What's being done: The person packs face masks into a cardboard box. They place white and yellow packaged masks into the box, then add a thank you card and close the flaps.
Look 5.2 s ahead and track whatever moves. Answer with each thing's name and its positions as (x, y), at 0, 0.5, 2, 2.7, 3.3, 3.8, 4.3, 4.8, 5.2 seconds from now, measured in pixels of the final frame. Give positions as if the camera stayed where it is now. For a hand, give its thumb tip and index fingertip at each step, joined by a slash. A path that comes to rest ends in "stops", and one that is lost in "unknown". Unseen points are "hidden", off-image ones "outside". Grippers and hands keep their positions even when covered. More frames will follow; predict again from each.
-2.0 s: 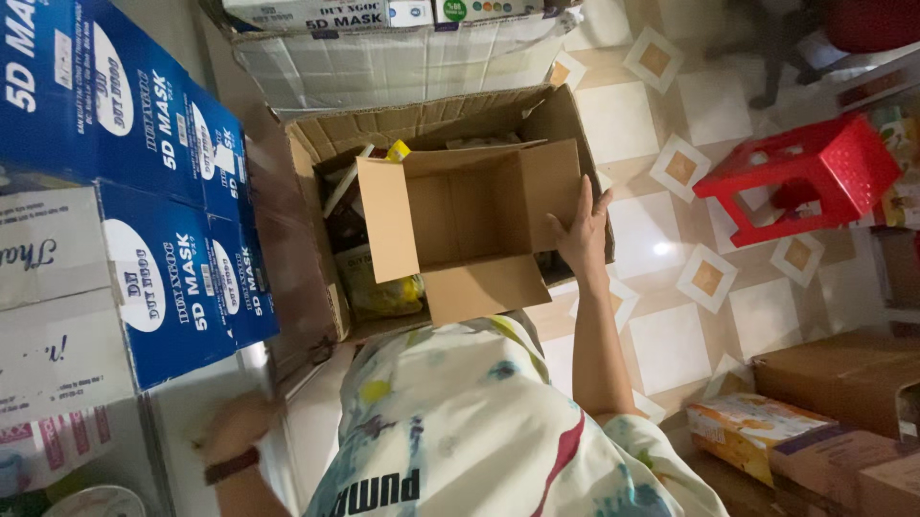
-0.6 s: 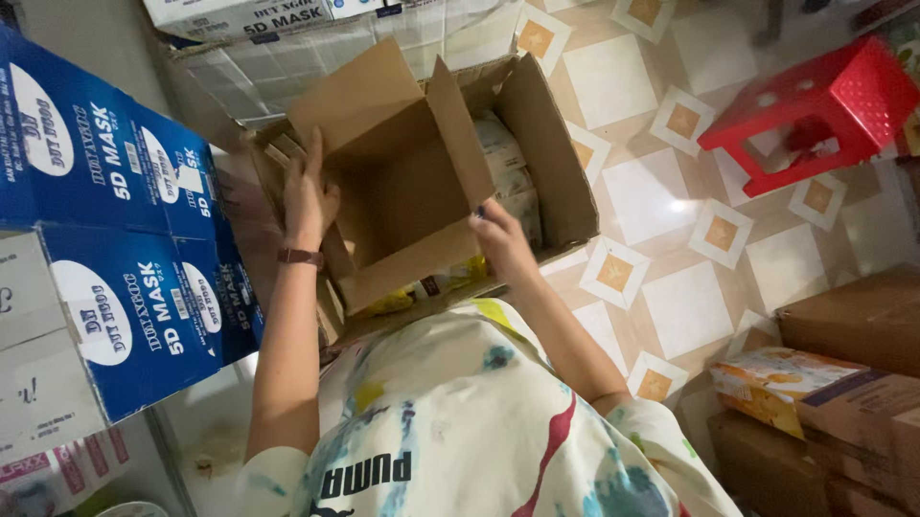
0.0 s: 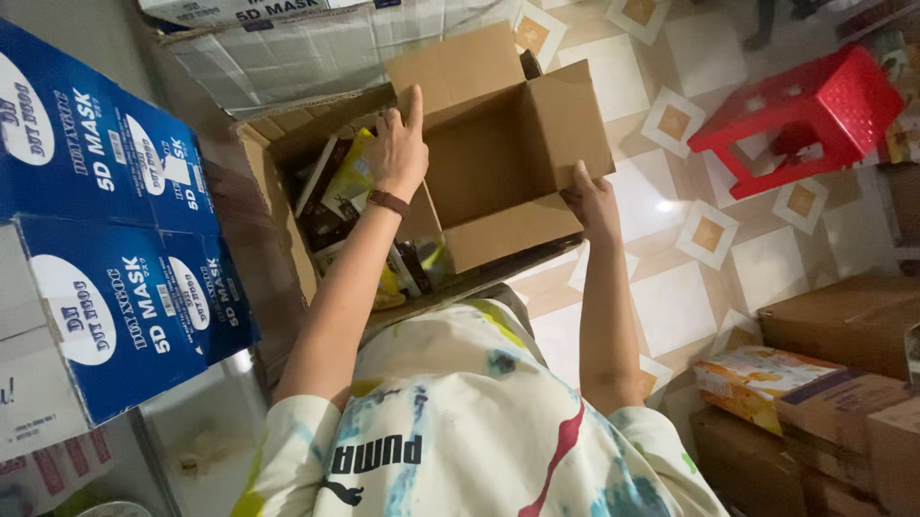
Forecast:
yellow and white mask packet: hidden hidden (339, 242) (390, 195) (484, 149) (496, 135) (520, 127) (477, 159) (477, 166)
left hand: (413, 141)/(412, 85) (443, 150)/(434, 104) (320, 235)/(317, 230) (312, 214)/(336, 188) (415, 169)/(429, 134) (470, 166)/(473, 136) (443, 124)/(435, 81) (428, 163)/(418, 127) (426, 167)/(413, 128)
right hand: (581, 162)/(569, 172) (577, 173)/(609, 158) (523, 197)/(556, 161) (497, 222)/(497, 182) (549, 168)/(547, 156) (539, 142)/(603, 72) (561, 115)/(568, 105) (501, 147)/(502, 135) (512, 151)/(519, 119)

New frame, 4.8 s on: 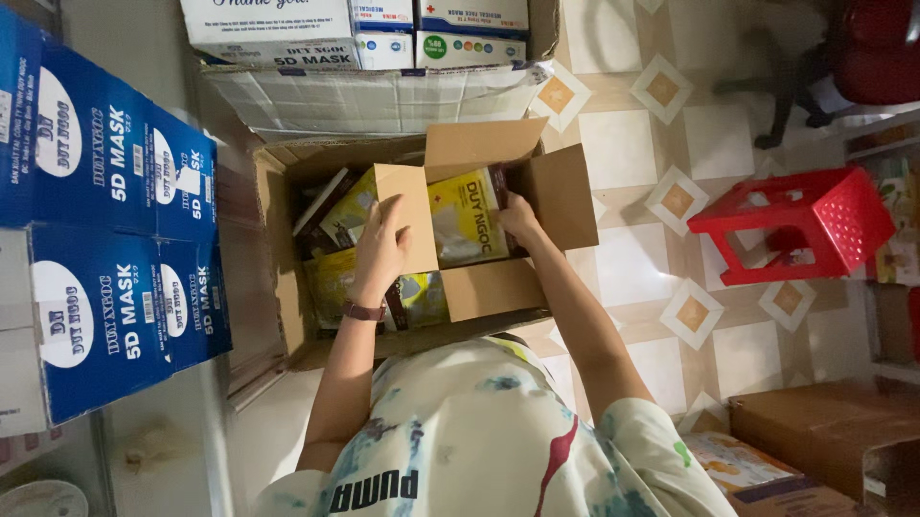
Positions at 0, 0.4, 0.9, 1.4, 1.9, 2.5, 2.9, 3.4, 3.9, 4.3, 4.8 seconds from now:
yellow and white mask packet: (325, 203) (325, 203) (325, 203) (316, 200) (257, 152) (412, 184) (441, 189) (478, 225) (519, 199) (497, 221) (486, 228)
left hand: (407, 229)/(402, 195) (404, 232)/(397, 195) (346, 201)/(324, 184) (334, 222)/(320, 198) (195, 177)/(193, 163) (325, 189)/(324, 180) (370, 186)/(354, 125) (431, 217)/(428, 220) (465, 216)/(459, 211) (403, 261)/(389, 236) (410, 266)/(395, 235)
right hand: (490, 213)/(494, 200) (499, 219)/(511, 190) (457, 256)/(459, 248) (468, 252)/(468, 241) (488, 243)/(482, 235) (446, 224)/(444, 198) (483, 230)/(478, 207) (526, 235)/(565, 191) (558, 219)/(563, 198) (538, 211)/(546, 199) (519, 224)/(523, 205)

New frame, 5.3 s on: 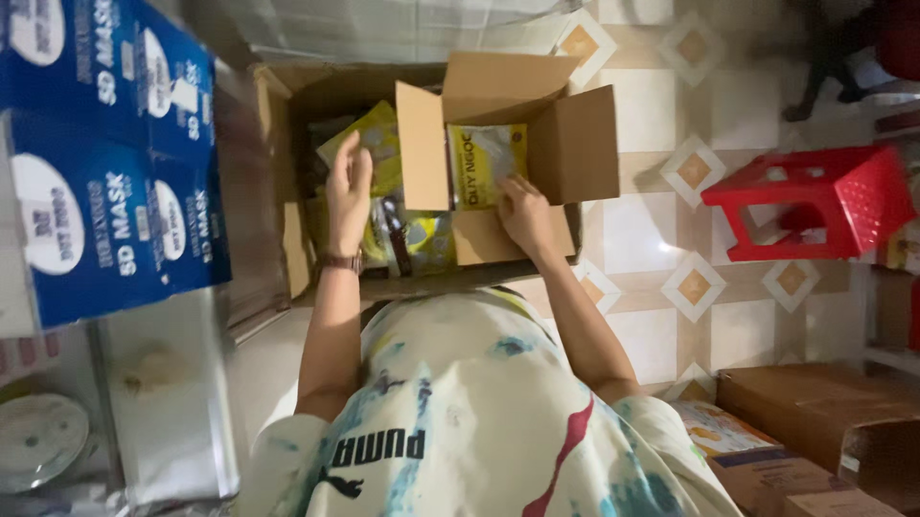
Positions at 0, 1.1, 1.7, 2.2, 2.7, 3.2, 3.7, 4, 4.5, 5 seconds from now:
yellow and white mask packet: hidden (321, 178) (458, 134) (532, 181) (572, 144) (496, 156) (479, 166) stops
left hand: (367, 156)/(354, 130) (307, 176)/(296, 170) (393, 161)/(389, 144) (454, 185)/(461, 179) (433, 188)/(428, 163) (434, 196)/(430, 170) (430, 184)/(415, 151) (377, 158)/(361, 137) (358, 156)/(344, 133) (338, 155)/(328, 141)
right hand: (505, 196)/(501, 179) (509, 207)/(506, 195) (517, 217)/(497, 191) (563, 211)/(555, 201) (607, 156)/(603, 155) (523, 152)/(522, 145) (507, 184)/(510, 172) (490, 216)/(487, 203) (490, 224)/(486, 211) (487, 227)/(485, 214)

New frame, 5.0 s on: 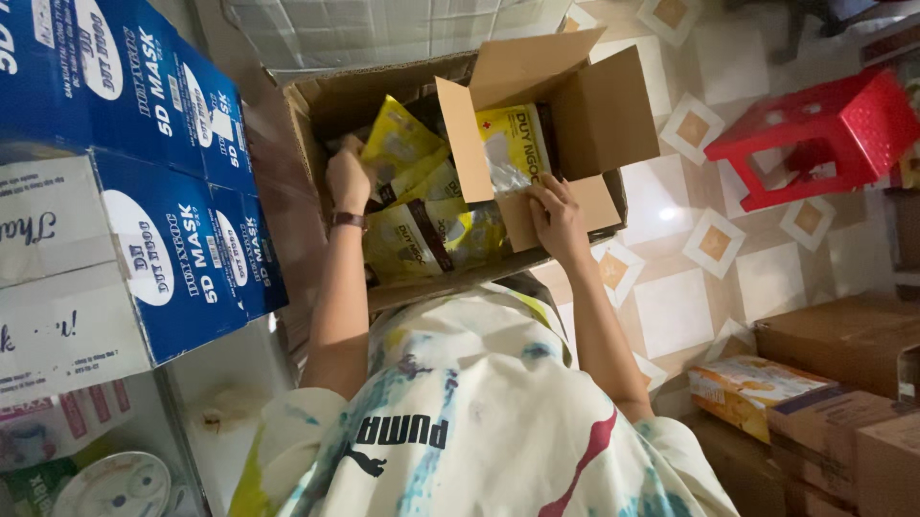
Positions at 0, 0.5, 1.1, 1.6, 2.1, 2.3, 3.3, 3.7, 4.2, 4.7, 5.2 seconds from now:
yellow and white mask packet: (359, 149) (367, 119) (341, 83) (525, 86) (655, 79) (632, 87) (536, 131) stops
yellow and white mask packet: (404, 241) (404, 241) (404, 241) (404, 241) (404, 241) (404, 241) (404, 241) (404, 241) (411, 238) (396, 190) (417, 104)
left hand: (371, 159)/(360, 146) (354, 138)/(342, 128) (345, 147)/(324, 131) (472, 166)/(477, 162) (483, 165)/(478, 128) (472, 169)/(466, 137) (460, 166)/(433, 124) (400, 188)/(389, 163) (393, 204)/(398, 191) (378, 170)/(366, 174) (354, 158)/(340, 172)
right hand: (534, 200)/(530, 187) (531, 199)/(527, 187) (526, 196)/(524, 181) (568, 173)/(538, 163) (658, 125)/(662, 108) (642, 115)/(643, 102) (554, 131)/(570, 101) (544, 160)/(543, 147) (571, 178)/(561, 170) (569, 184)/(561, 176) (564, 190)/(548, 184)

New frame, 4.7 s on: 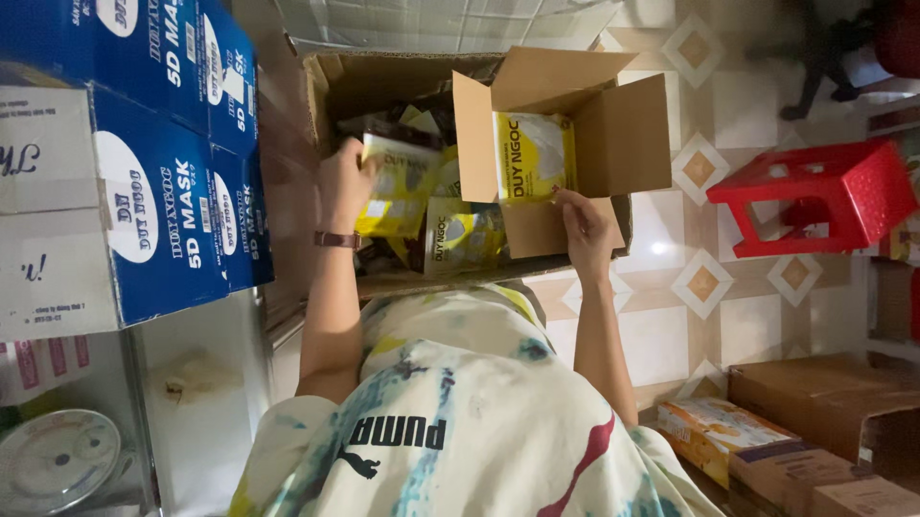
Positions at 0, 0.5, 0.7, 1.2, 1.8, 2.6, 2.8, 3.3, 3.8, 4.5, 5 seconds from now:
yellow and white mask packet: (394, 181) (439, 100) (637, 205) (636, 172) (592, 143) (565, 147) (558, 148) stops
yellow and white mask packet: (460, 237) (460, 237) (460, 237) (460, 237) (460, 237) (460, 237) (460, 237) (460, 237) (452, 232) (385, 99) (547, 182)
left hand: (380, 157)/(368, 159) (356, 141)/(339, 153) (457, 219)/(465, 211) (542, 249)/(557, 239) (472, 190)/(466, 151) (475, 189)/(468, 151) (478, 186)/(469, 148) (452, 196)/(451, 182) (435, 209)/(439, 196) (347, 130)/(331, 143) (487, 208)/(476, 209)
right hand: (568, 205)/(561, 196) (562, 211)/(548, 202) (601, 214)/(557, 190) (591, 206)/(591, 191) (605, 148)/(607, 136) (582, 160)/(592, 135) (555, 179)/(555, 165) (544, 190)/(544, 177) (554, 197)/(552, 187) (550, 197)/(549, 185) (659, 192)/(587, 157)

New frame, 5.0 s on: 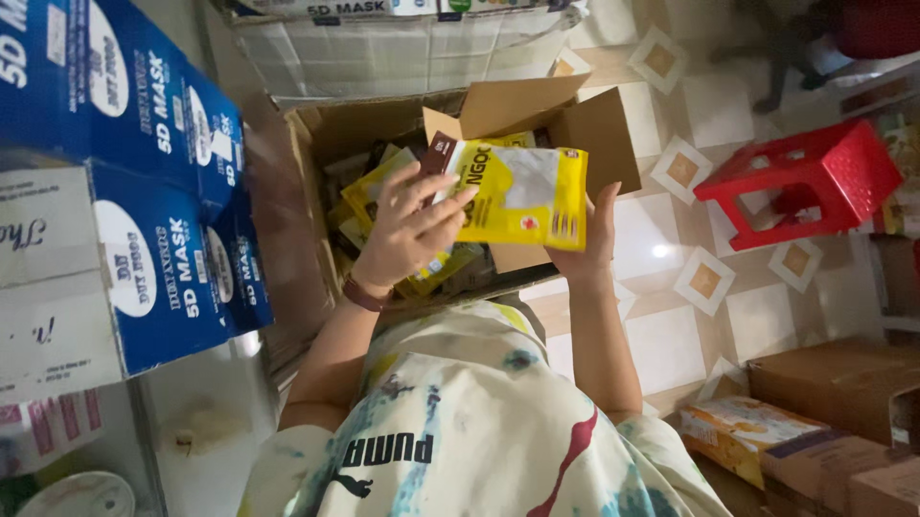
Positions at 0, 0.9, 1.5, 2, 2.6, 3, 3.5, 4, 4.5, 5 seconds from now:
yellow and white mask packet: (506, 191) (535, 162) (519, 167) (515, 172) (515, 172) (515, 172) (515, 172) (515, 172) hidden hidden
yellow and white mask packet: (435, 246) (435, 246) (435, 246) (435, 246) (418, 241) (351, 158) (496, 182) (626, 134) (526, 157) (516, 165)
left hand: (458, 223)/(447, 226) (447, 211)/(448, 189) (407, 186)/(400, 169) (420, 224)/(408, 204) (410, 218)/(403, 205) (335, 181)/(321, 189) (475, 229)/(468, 235) (456, 198)/(455, 174) (451, 207)/(451, 185) (449, 207)/(450, 187)
right hand: (618, 185)/(549, 164) (579, 163)/(580, 132) (550, 176)/(553, 145) (530, 198)/(531, 187) (548, 208)/(544, 199) (534, 210)/(528, 201) (602, 213)/(560, 186) (642, 178)/(651, 163) (565, 155)/(560, 149) (555, 175)/(568, 153)

